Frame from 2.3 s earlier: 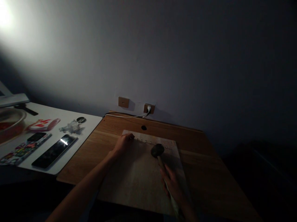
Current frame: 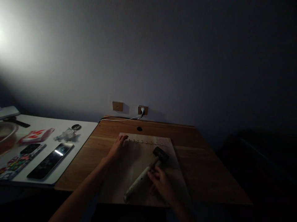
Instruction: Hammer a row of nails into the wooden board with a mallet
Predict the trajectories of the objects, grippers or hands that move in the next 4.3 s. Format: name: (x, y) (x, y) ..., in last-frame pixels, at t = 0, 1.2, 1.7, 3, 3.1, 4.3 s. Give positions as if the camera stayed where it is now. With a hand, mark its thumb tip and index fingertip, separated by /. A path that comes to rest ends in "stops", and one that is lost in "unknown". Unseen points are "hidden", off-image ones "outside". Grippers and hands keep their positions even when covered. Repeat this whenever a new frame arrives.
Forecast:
pale wooden board: (144, 168) (192, 166) (180, 166) (143, 170) stops
left hand: (127, 144)/(128, 138) (171, 172)/(173, 166) (156, 171)/(160, 169) (129, 138)/(130, 140) (127, 132)/(127, 134) (128, 133)/(128, 137)
right hand: (148, 171)/(150, 167) (230, 177)/(227, 173) (223, 179)/(220, 174) (158, 137)/(158, 141) (161, 134)/(159, 140) (148, 143)/(151, 144)

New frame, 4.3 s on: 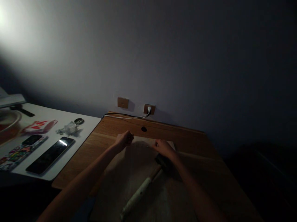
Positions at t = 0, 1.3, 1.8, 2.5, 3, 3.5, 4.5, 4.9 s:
pale wooden board: (144, 175) (144, 175) (144, 175) (144, 175) (144, 175) (135, 173) (107, 163) (129, 169)
left hand: (131, 133)/(131, 137) (142, 145)/(142, 147) (143, 145)/(145, 145) (139, 150)/(139, 153) (143, 170)/(147, 164) (98, 163)/(99, 156) (79, 156)/(77, 149) (100, 164)/(101, 157)
right hand: (152, 146)/(155, 148) (149, 148)/(148, 146) (140, 143)/(140, 146) (145, 148)/(141, 146) (180, 171)/(178, 165) (170, 174)/(170, 169) (135, 177)/(134, 166) (162, 173)/(161, 169)

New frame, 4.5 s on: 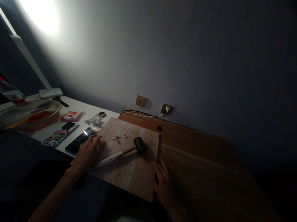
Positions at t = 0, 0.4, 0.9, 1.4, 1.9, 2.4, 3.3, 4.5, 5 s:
mallet with black head and pale handle: (123, 153) (123, 153) (123, 153) (167, 184) (191, 184) (194, 186) (196, 185) (198, 186) (203, 183)
pale wooden board: (126, 154) (146, 163) (160, 176) stops
small metal nail: hidden hidden hidden hidden hidden (162, 149) (178, 151) (184, 152) (184, 149)
left hand: (103, 143)/(101, 138) (120, 154)/(121, 148) (131, 162)/(135, 157) (148, 162)/(152, 160) (157, 157)/(157, 158) (158, 159)/(162, 154) (173, 152)/(174, 155) (179, 154)/(181, 154) (179, 155)/(184, 150)
right hand: (152, 172)/(150, 162) (179, 173)/(177, 169) (198, 188)/(195, 182) (163, 182)/(163, 182) (187, 188)/(189, 175) (191, 185)/(190, 179) (195, 185)/(192, 182) (193, 185)/(192, 182) (197, 177)/(198, 185)

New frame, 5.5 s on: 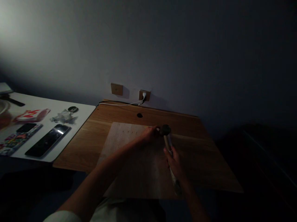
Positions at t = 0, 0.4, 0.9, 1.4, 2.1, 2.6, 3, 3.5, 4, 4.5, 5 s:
mallet with black head and pale handle: (169, 151) (172, 155) (170, 156) (171, 156) (170, 156) (169, 153) (163, 150) (166, 159) (167, 161) (166, 161) (161, 148)
left hand: (159, 136)/(161, 129) (145, 142)/(147, 140) (142, 140)/(144, 141) (150, 135)/(154, 133) (151, 135)/(154, 136) (150, 135)/(154, 130) (146, 135)/(150, 130) (137, 147)/(140, 147) (145, 133)/(148, 133) (145, 134)/(147, 134) (144, 135)/(148, 128)
right hand: (164, 148)/(164, 150) (166, 152)/(167, 156) (165, 152)/(167, 157) (165, 152)/(167, 156) (165, 152)/(166, 157) (164, 150)/(165, 153) (158, 147)/(158, 150) (163, 159)/(163, 158) (164, 162)/(164, 157) (163, 161)/(164, 157) (156, 146)/(157, 146)

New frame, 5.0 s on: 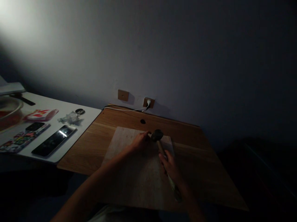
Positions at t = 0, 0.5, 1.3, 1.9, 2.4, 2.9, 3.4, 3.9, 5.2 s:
mallet with black head and pale handle: (164, 156) (164, 159) (167, 168) (167, 167) (167, 168) (166, 167) (160, 155) (155, 154) (160, 165)
left hand: (147, 141)/(151, 134) (144, 146)/(149, 143) (146, 158)/(147, 159) (144, 138)/(147, 138) (143, 138)/(147, 139) (143, 140)/(147, 139) (143, 139)/(147, 135) (144, 140)/(146, 133) (137, 139)/(141, 137)
right hand: (159, 153)/(159, 153) (160, 157)/(160, 158) (163, 167)/(165, 164) (164, 167)/(163, 165) (164, 167)/(164, 163) (162, 166)/(163, 163) (155, 153)/(155, 155) (149, 151)/(150, 153) (156, 163)/(156, 164)

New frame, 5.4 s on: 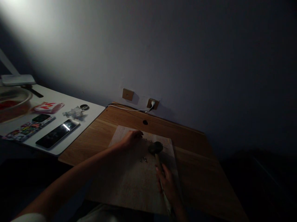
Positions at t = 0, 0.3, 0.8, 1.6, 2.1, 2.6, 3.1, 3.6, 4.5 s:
mallet with black head and pale handle: (160, 169) (160, 169) (159, 168) (151, 155) (163, 170) (163, 171) (160, 170) (155, 164) (147, 153)
small metal nail: hidden hidden hidden hidden hidden (139, 140) (137, 137) (136, 134) (136, 133)
left hand: (138, 138)/(143, 137) (139, 139)/(143, 138) (138, 140)/(142, 139) (139, 139)/(143, 133) (144, 161)/(146, 161) (137, 142)/(141, 142) (134, 139)/(138, 138) (134, 139)/(138, 134) (134, 139)/(138, 132)
right hand: (156, 166)/(155, 168) (156, 166)/(155, 168) (155, 165)/(154, 167) (145, 152)/(146, 154) (158, 169)/(159, 168) (160, 169)/(159, 169) (157, 170)/(156, 169) unknown

